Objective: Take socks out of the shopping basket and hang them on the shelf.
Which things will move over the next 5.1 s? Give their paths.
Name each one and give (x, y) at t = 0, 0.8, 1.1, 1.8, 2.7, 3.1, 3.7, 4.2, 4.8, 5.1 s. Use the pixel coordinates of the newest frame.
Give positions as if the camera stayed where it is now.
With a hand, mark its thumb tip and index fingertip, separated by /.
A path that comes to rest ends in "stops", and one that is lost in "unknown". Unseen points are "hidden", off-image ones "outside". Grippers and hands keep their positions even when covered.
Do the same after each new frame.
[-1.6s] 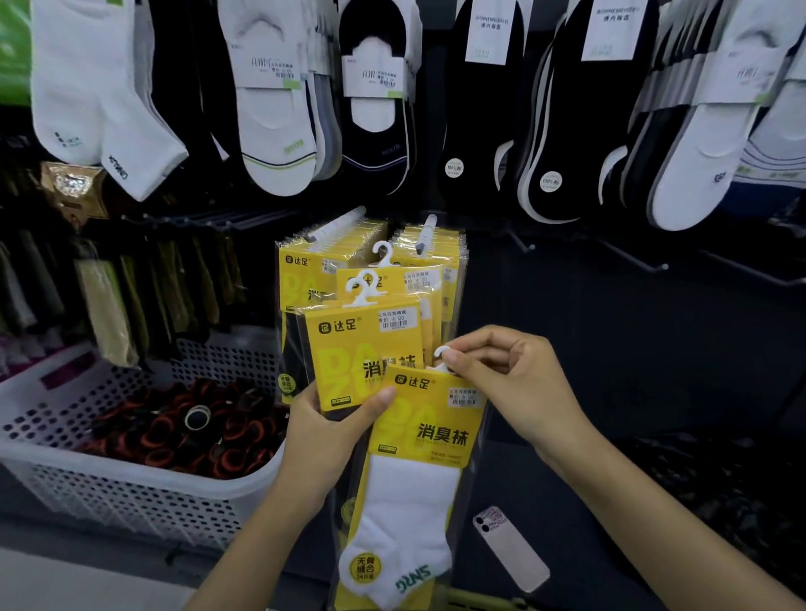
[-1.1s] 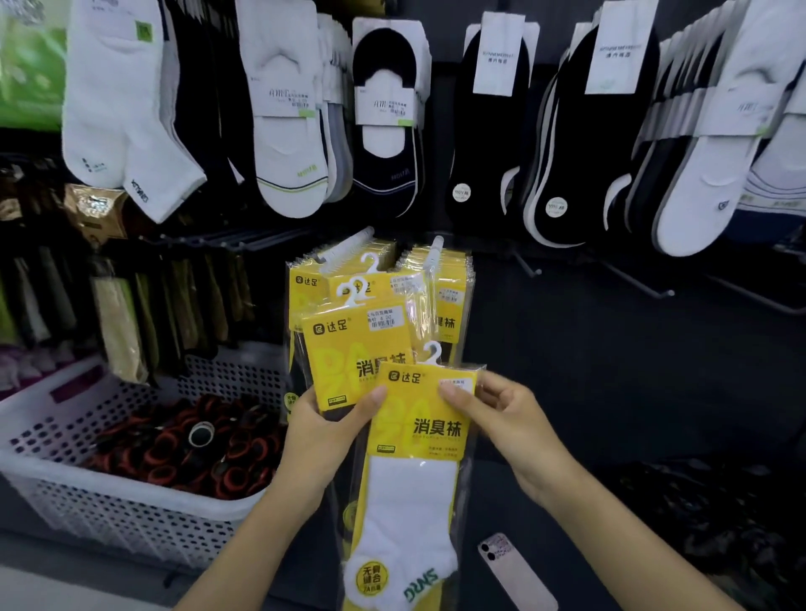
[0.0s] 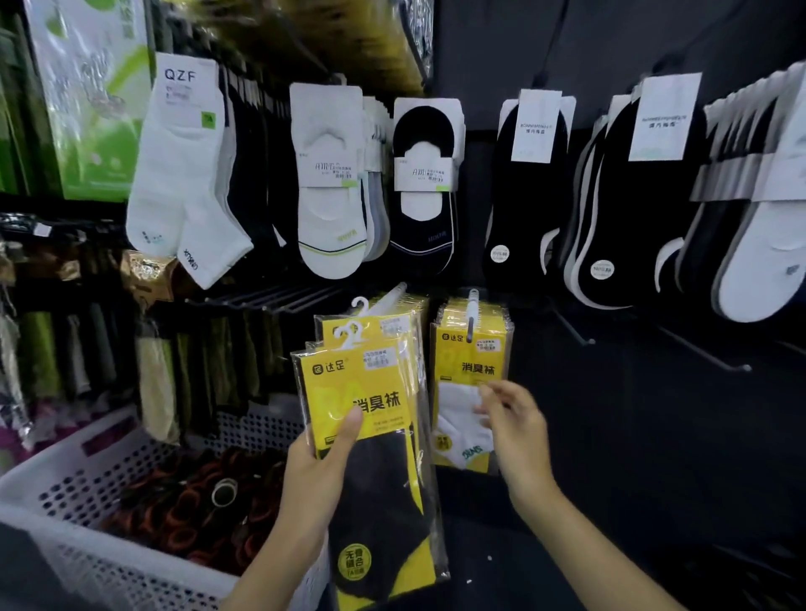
yellow pack of dark grey socks: (370, 472) (477, 464) (463, 451) (468, 431) hidden hidden hidden hidden hidden hidden
yellow pack of black socks with white logo: hidden (362, 481) (341, 477) (347, 479) (480, 470) (463, 433) hidden hidden hidden hidden
yellow pack of plain white socks: hidden (308, 414) (280, 397) (290, 393) (360, 446) (354, 444) (458, 477) (466, 447) (456, 406) (456, 406)
left hand: (359, 414)/(364, 403) (329, 403)/(309, 450) (305, 396)/(294, 442) (314, 394)/(312, 433) (336, 405)/(324, 449) (329, 405)/(310, 448) (449, 446)/(452, 439) (446, 415)/(425, 382) outside outside
right hand: (481, 390)/(483, 386) (505, 387)/(501, 374) (482, 378)/(475, 369) (482, 361)/(483, 370) (514, 383)/(505, 377) (485, 362)/(491, 372) (488, 412)/(482, 399) (481, 376)/(480, 378) outside outside

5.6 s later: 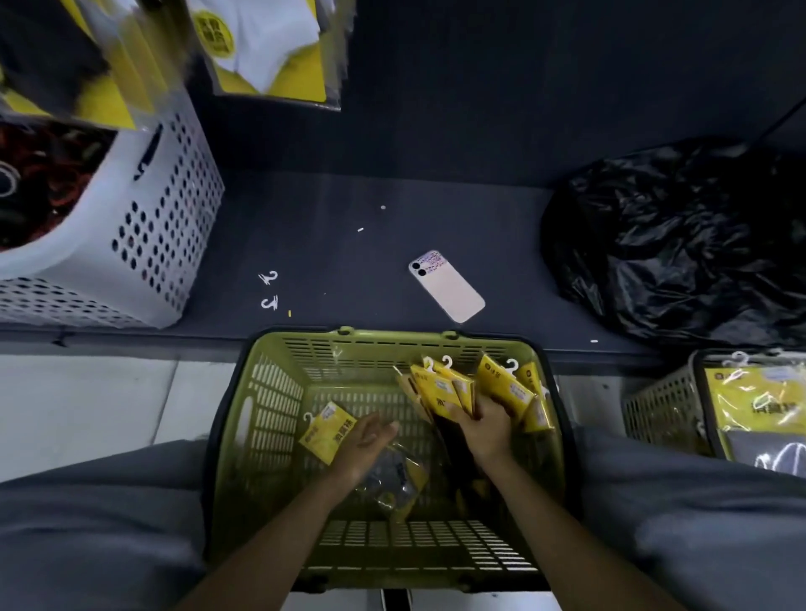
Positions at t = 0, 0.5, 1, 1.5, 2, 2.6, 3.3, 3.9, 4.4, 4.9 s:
yellow pack of dark grey socks: (461, 428) (420, 434) (340, 286) hidden hidden outside outside (276, 85) stops
yellow pack of black socks with red logo: (441, 422) (461, 420) (449, 262) outside outside hidden hidden hidden hidden hidden
yellow pack of black socks with red logo: (510, 397) (510, 397) (510, 397) (510, 397) (510, 397) (510, 397) (510, 397) (510, 397) (489, 421) (482, 426)
left hand: (397, 423)/(384, 412) (406, 388)/(406, 385) (336, 224)/(341, 202) unknown
right hand: (447, 405)/(453, 397) (427, 365)/(423, 370) (462, 203)/(428, 199) outside outside unknown

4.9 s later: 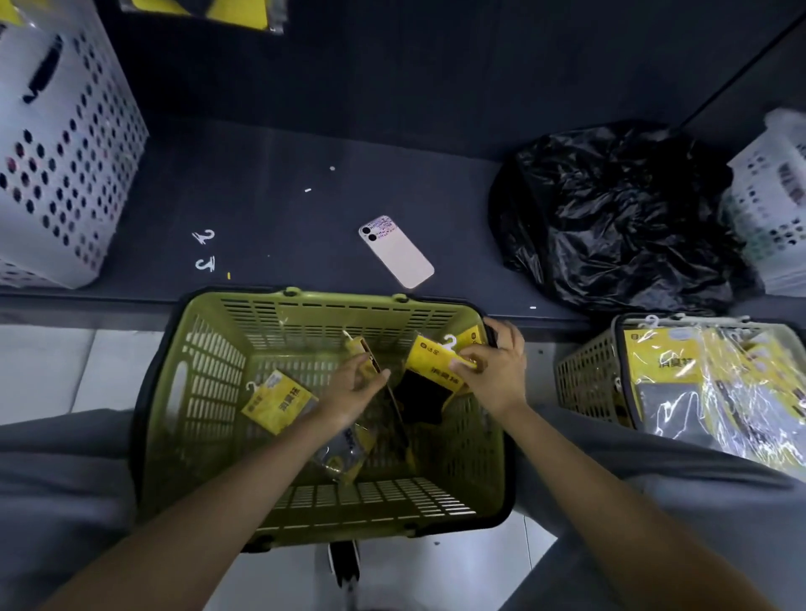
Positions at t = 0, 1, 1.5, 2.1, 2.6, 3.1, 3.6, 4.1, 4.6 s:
yellow pack of black socks with red logo: (380, 391) (360, 370) (312, 351) (139, 361) (76, 373) (43, 393) (44, 376) (66, 235) hidden
yellow pack of black socks with red logo: (428, 384) (427, 398) (414, 417) (207, 370) (152, 376) (126, 383) (122, 370) (74, 246) hidden
yellow pack of black socks with red logo: hidden (378, 458) (378, 458) (354, 411) (360, 411) (310, 432) (345, 427) (275, 264) hidden
yellow pack of grey socks: (312, 431) (312, 431) (312, 431) (312, 431) (312, 431) (312, 405) (312, 382) (355, 171) hidden
left hand: (388, 371)/(370, 351) (340, 336)/(344, 327) (319, 306)/(323, 312) (172, 312)/(171, 313) (96, 329)/(100, 323) (56, 347)/(63, 336) (62, 326)/(67, 319) outside/(70, 110) unknown
right hand: (452, 361)/(459, 356) (452, 381)/(462, 374) (427, 357)/(454, 350) (346, 405)/(368, 375) (364, 397)/(364, 400) (309, 420)/(322, 408) (348, 410)/(358, 406) (339, 232)/(338, 228) outside

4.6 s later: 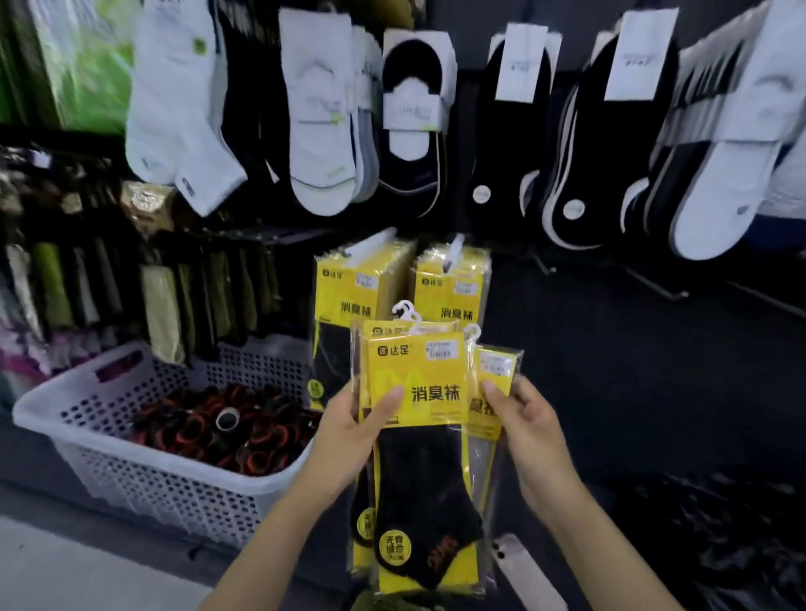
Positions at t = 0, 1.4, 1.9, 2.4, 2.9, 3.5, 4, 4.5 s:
yellow pack of black socks with red logo: (361, 454) (348, 387) (284, 361) (310, 371) (383, 380) (338, 370) (409, 387) (448, 382)
yellow pack of black socks with red logo: hidden hidden (329, 361) (352, 372) (449, 393) (437, 360) (465, 367) hidden
yellow pack of black socks with red logo: (419, 464) (401, 385) (446, 373) (439, 346) hidden hidden hidden hidden
yellow pack of grey socks: (489, 441) (464, 303) hidden hidden hidden hidden hidden hidden
left hand: (399, 390)/(403, 368) (388, 330)/(378, 314) (308, 296)/(314, 330) (337, 308)/(348, 320) (380, 311)/(383, 340) (324, 297)/(346, 309) (402, 316)/(419, 326) (422, 318)/(409, 293)
right hand: (485, 384)/(474, 372) (414, 324)/(423, 315) (474, 314)/(472, 316) (471, 330)/(479, 338) (477, 318)/(472, 308) (459, 308)/(458, 317) (464, 315)/(455, 317) (464, 303)/(459, 299)

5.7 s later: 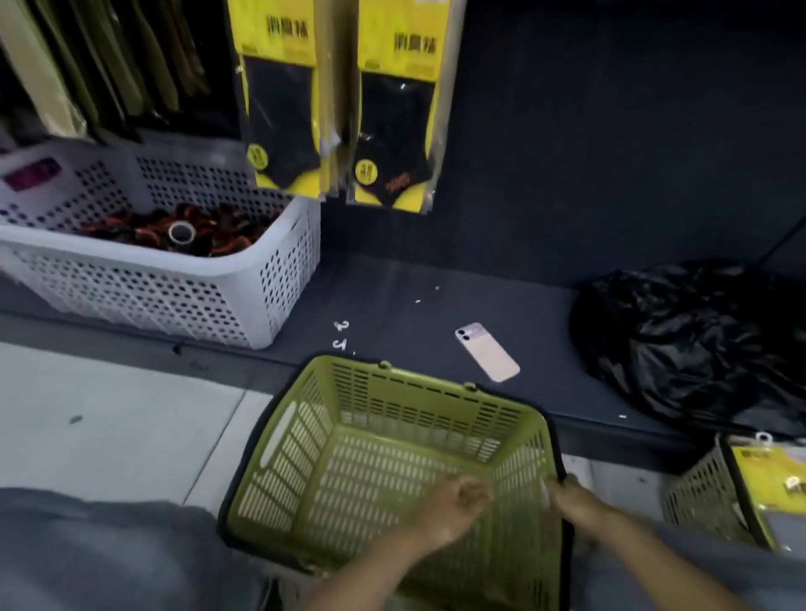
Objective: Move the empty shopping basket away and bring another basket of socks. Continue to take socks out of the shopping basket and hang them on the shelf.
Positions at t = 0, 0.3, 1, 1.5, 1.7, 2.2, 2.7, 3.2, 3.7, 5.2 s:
green shopping basket: (401, 485) (264, 451) (211, 422) stops
beige shopping basket: hidden hidden outside outside outside (683, 559) (590, 560) (494, 526) stops
yellow pack of grey socks with black logo: hidden hidden outside outside outside (568, 503) (471, 527) (366, 520) (459, 406) (553, 49)
left hand: (490, 492)/(490, 486) (404, 509)/(390, 478) (541, 444)/(526, 413) (584, 481)/(568, 466) (573, 481)/(559, 472) (504, 478)/(509, 504) (422, 489)/(419, 534) (361, 462)/(331, 451) (435, 370)/(438, 369) outside/(327, 2)
right hand: (540, 475)/(555, 481) (393, 430)/(394, 433) (696, 482)/(700, 493) (713, 517)/(730, 538) (667, 498)/(682, 518) (571, 466)/(565, 453) (482, 483)/(505, 452) (380, 469)/(396, 457) (476, 381)/(478, 359) (555, 39)/(549, 55)

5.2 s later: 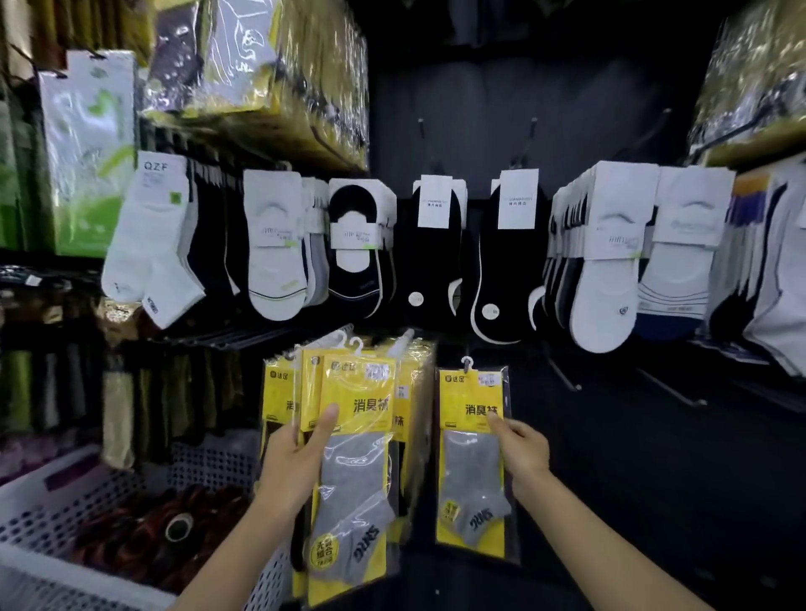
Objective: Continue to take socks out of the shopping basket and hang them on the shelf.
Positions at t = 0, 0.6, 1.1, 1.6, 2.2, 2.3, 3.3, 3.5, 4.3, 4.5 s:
yellow pack of grey socks with black logo: (472, 460) (469, 383) (469, 383) hidden hidden hidden hidden hidden hidden hidden
yellow pack of grey socks with black logo: (353, 476) (433, 520) (474, 488) (468, 374) (468, 374) (468, 374) hidden hidden hidden hidden
yellow pack of black socks with red logo: (306, 472) (379, 488) (355, 490) (357, 482) (487, 497) (491, 493) (460, 432) stops
left hand: (335, 407)/(314, 442) (413, 451)/(414, 447) (336, 417)/(332, 447) (341, 408)/(332, 443) (456, 437)/(449, 418) (461, 441)/(442, 410) outside outside outside outside
right hand: (487, 415)/(486, 424) (458, 443)/(455, 445) (496, 412)/(492, 420) (511, 437)/(515, 445) (495, 425)/(491, 415) (498, 420)/(494, 414) outside outside outside outside

